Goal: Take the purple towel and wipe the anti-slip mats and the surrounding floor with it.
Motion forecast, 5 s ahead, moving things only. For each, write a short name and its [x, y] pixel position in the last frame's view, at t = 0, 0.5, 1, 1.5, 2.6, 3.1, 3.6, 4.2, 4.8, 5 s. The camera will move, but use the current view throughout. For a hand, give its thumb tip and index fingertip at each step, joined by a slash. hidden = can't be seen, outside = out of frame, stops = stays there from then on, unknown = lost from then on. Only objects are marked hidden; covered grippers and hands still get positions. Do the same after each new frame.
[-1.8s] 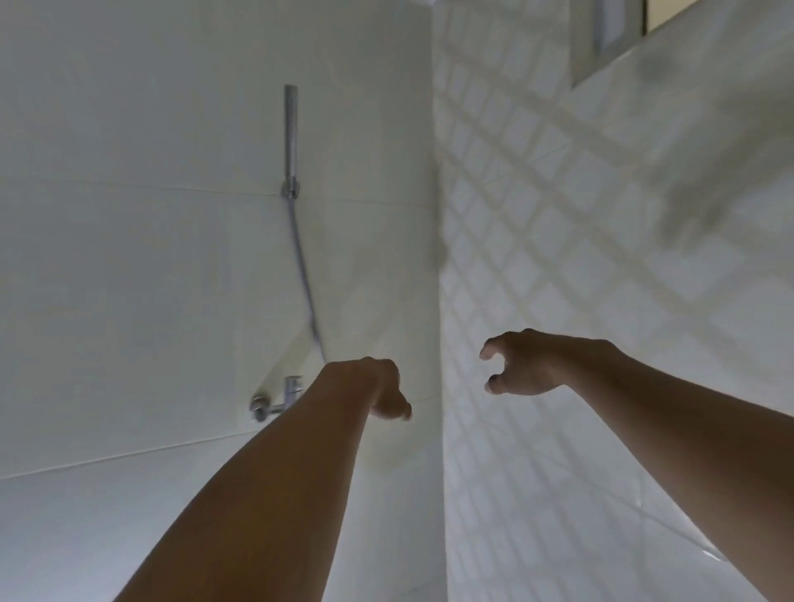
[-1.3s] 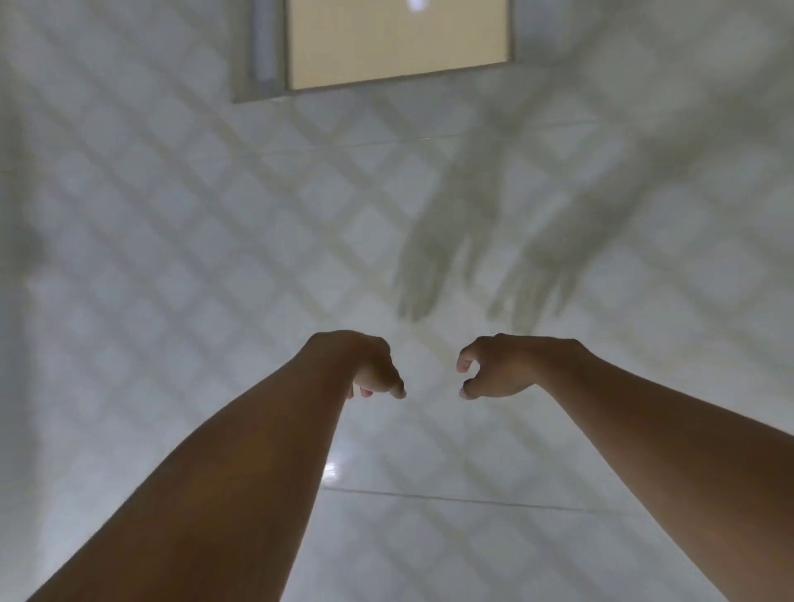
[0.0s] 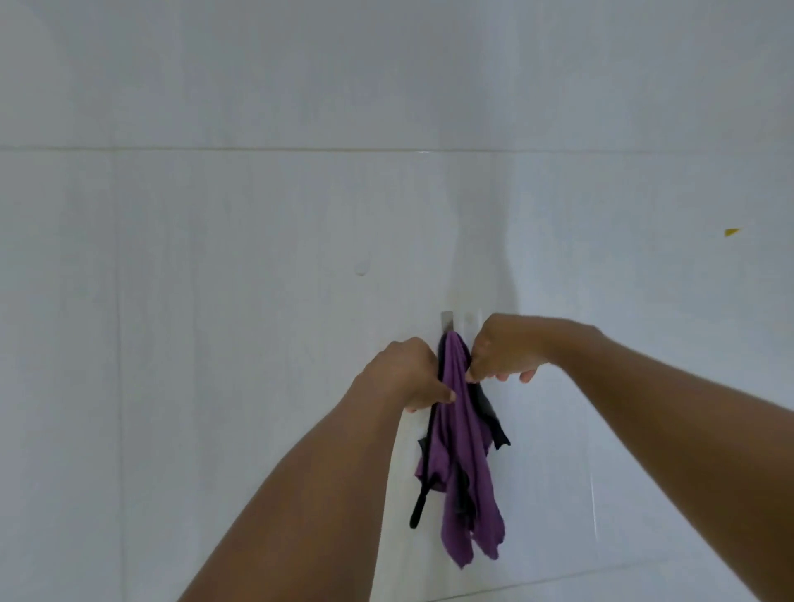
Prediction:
purple and dark gray towel: [460, 441] [429, 404] [151, 544] hidden hidden hidden hidden hidden hidden hidden
left hand: [455, 399]/[425, 398] [380, 358]/[373, 355] [128, 478]/[124, 478] unknown
right hand: [469, 378]/[484, 376] [438, 295]/[435, 297] [94, 396]/[109, 401] outside unknown

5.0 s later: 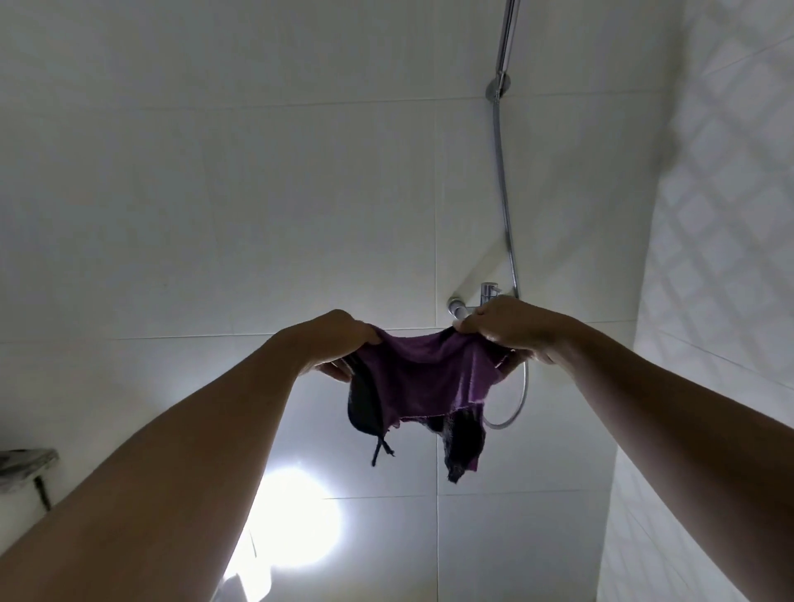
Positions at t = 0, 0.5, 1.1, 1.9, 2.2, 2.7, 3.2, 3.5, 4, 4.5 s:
purple and dark gray towel: [424, 382] [392, 345] [369, 347] [349, 527] outside outside outside outside outside outside
left hand: [376, 341]/[370, 356] [375, 332]/[388, 314] [314, 333]/[344, 323] [321, 505]/[310, 480] outside outside outside outside outside outside
right hand: [455, 327]/[465, 346] [429, 314]/[393, 304] [381, 313]/[377, 319] [365, 506]/[363, 486] outside outside outside outside outside outside

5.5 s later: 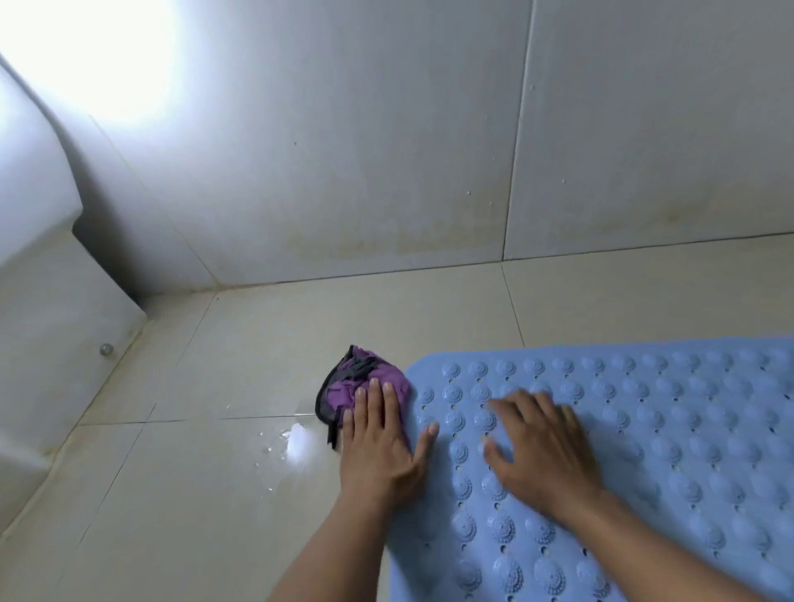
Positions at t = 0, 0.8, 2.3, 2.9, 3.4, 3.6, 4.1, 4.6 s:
purple and dark gray towel: [365, 390] [429, 339] [568, 314] [708, 311] [709, 311] outside outside outside
left hand: [433, 421]/[385, 380] [487, 446]/[456, 408] [720, 528]/[650, 450] [716, 518]/[648, 448] outside outside outside outside
right hand: [491, 446]/[499, 416] [540, 427]/[530, 394] [590, 332]/[567, 308] [726, 336]/[722, 312] [733, 338]/[718, 316] outside outside outside

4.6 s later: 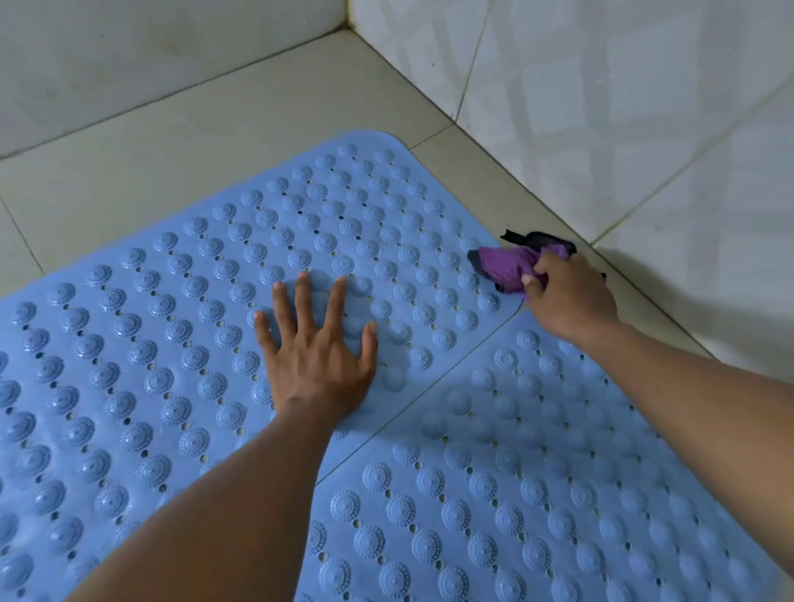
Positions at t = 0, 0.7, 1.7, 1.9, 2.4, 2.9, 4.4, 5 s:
purple and dark gray towel: [524, 263] [719, 433] outside outside outside outside outside outside
left hand: [370, 322]/[336, 276] outside/[516, 498] outside/[509, 503] outside/[494, 586] outside outside outside outside
right hand: [531, 276]/[543, 278] [746, 463]/[746, 454] outside outside outside outside outside outside

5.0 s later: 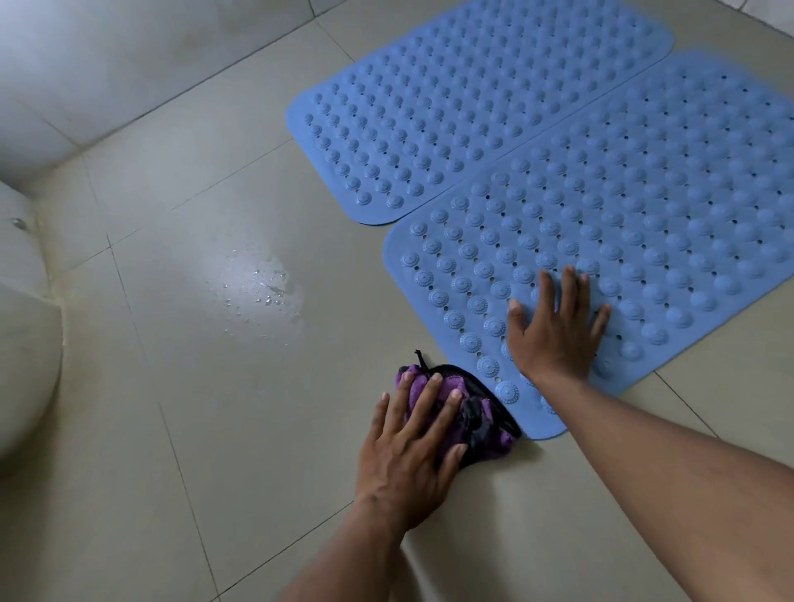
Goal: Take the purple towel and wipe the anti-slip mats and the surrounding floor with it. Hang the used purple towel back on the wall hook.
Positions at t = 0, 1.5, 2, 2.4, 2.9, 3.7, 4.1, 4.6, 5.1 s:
purple and dark gray towel: [455, 413] [446, 224] [512, 178] [486, 20] outside hidden hidden hidden hidden
left hand: [457, 448]/[450, 399] [415, 153]/[405, 153] outside outside outside unknown
right hand: [520, 309]/[549, 283] [459, 184]/[440, 152] [526, 92]/[538, 100] outside outside unknown

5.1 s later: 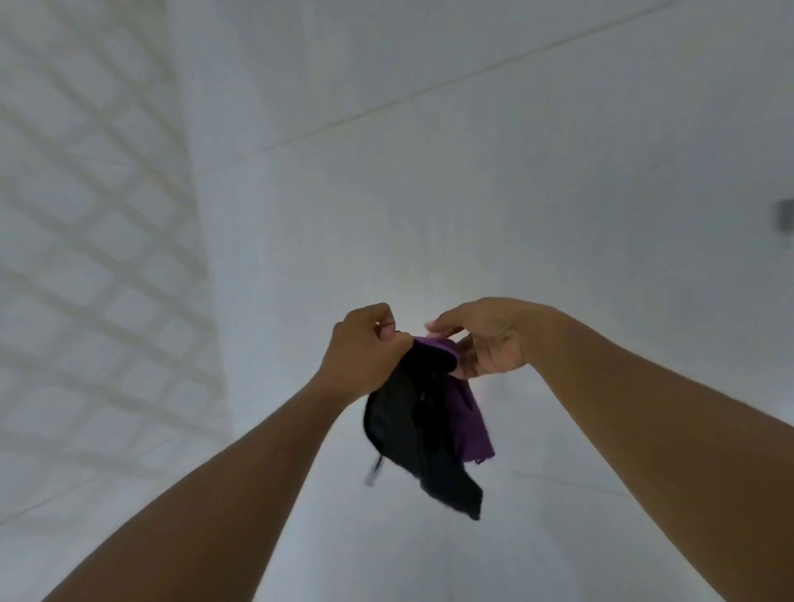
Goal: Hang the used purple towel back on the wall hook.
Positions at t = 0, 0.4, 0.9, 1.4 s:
purple and dark gray towel: [428, 420] [643, 403] [775, 325] [775, 376]
left hand: [398, 339]/[381, 345] [626, 241]/[620, 242] [703, 231]/[724, 209] [747, 290]/[744, 264]
right hand: [425, 337]/[434, 349] [698, 309]/[686, 316] outside [782, 282]/[769, 267]

